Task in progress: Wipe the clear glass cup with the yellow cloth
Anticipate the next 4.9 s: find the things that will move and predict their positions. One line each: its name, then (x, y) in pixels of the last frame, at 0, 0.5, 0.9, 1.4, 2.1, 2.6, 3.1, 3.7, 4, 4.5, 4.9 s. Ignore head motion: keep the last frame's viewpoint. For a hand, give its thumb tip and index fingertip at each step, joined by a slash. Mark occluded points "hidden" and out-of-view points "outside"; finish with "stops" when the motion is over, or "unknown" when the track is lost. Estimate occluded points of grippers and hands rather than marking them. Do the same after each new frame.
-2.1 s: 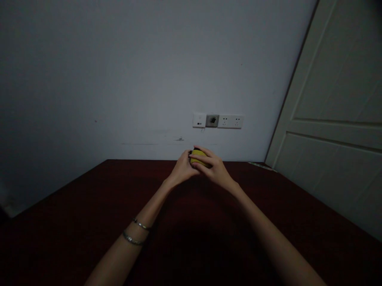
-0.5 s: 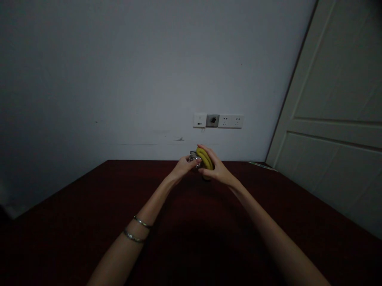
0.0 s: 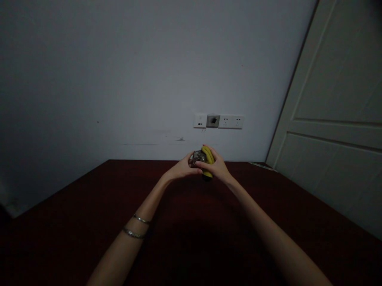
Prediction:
yellow cloth: (208, 160) (205, 163) (204, 163) (207, 163) (201, 157) (203, 158) (203, 157) (202, 155) (200, 153) (206, 162) (207, 160)
left hand: (203, 172)/(202, 157) (204, 169)/(197, 155) (204, 168)/(197, 153) (206, 171)/(198, 152) (204, 172)/(196, 150) (204, 174)/(197, 150) (205, 173)/(200, 149) (204, 168)/(198, 151) stops
right hand: (197, 163)/(202, 145) (202, 153)/(197, 146) (201, 153)/(196, 147) (203, 149)/(199, 145) (196, 161)/(191, 154) (198, 155)/(194, 148) (198, 154)/(195, 146) (196, 157)/(192, 149) (195, 158)/(191, 150) (203, 154)/(198, 146) (203, 152)/(199, 144)

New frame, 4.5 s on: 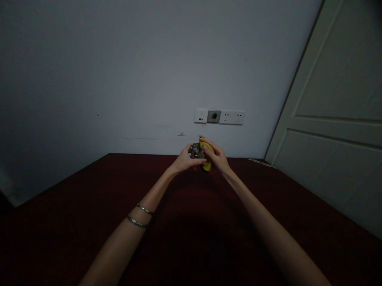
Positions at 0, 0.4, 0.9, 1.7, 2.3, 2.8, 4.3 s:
yellow cloth: (207, 155) (207, 153) (206, 153) (211, 151) (204, 147) (206, 149) (207, 149)

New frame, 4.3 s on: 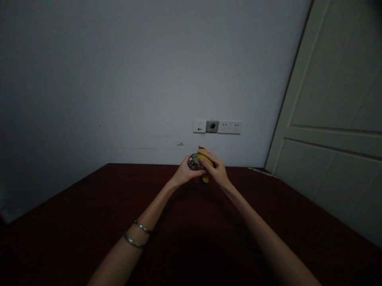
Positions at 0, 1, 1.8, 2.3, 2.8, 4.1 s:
right hand: (201, 159)/(197, 152) (198, 161)/(195, 153) (208, 167)/(200, 150) (200, 171)/(203, 148) (201, 162)/(197, 151) (199, 162)/(193, 156)

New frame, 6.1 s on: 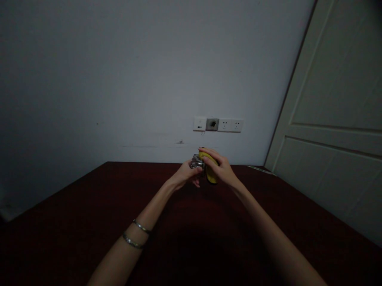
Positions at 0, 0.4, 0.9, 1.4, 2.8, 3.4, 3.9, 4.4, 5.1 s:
yellow cloth: (209, 165) (207, 163) (208, 163) (199, 161) (206, 160) (207, 162) (208, 164) (203, 158) (208, 166)
left hand: (204, 170)/(204, 164) (198, 162)/(202, 168) (207, 176)/(200, 160) (207, 177)/(198, 154) (208, 177)/(199, 154) (207, 177)/(200, 160) (208, 177)/(201, 158) unknown
right hand: (205, 159)/(199, 151) (197, 175)/(199, 149) (198, 161)/(201, 148) (196, 166)/(190, 159) (199, 158)/(195, 152) (201, 157)/(197, 151) (201, 157)/(197, 152) (197, 162)/(193, 154) (202, 157)/(199, 152)

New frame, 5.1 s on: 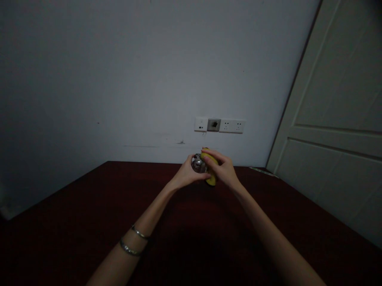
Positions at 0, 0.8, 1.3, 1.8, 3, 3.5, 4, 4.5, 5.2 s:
yellow cloth: (210, 167) (211, 165) (211, 165) (207, 167) (204, 161) (207, 161) (210, 164) stops
left hand: (212, 176)/(202, 158) (201, 164)/(205, 168) (207, 178)/(201, 155) (208, 175)/(202, 156) (206, 176)/(203, 159) (207, 176)/(204, 159) (210, 177)/(206, 157) (208, 175)/(205, 159) (208, 167)/(205, 163)
right hand: (204, 158)/(201, 153) (199, 175)/(203, 148) (202, 160)/(203, 149) (208, 156)/(200, 150) (199, 166)/(193, 160) (201, 162)/(196, 157) (205, 159)/(200, 153) (205, 160)/(201, 154) (207, 172)/(205, 146)

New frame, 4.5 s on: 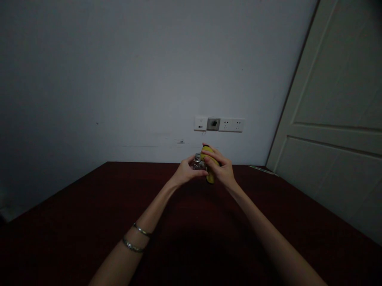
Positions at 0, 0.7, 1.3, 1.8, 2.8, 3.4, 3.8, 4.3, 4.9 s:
left hand: (208, 174)/(205, 158) (208, 166)/(205, 161) (205, 175)/(204, 155) (206, 181)/(204, 158) (208, 182)/(203, 156) (207, 181)/(202, 158) stops
right hand: (205, 159)/(201, 153) (206, 171)/(204, 145) (199, 169)/(205, 145) (201, 164)/(204, 145) (204, 157)/(198, 154) (201, 158)/(196, 154) (198, 163)/(193, 159) (200, 162)/(196, 156) (204, 156)/(199, 152)

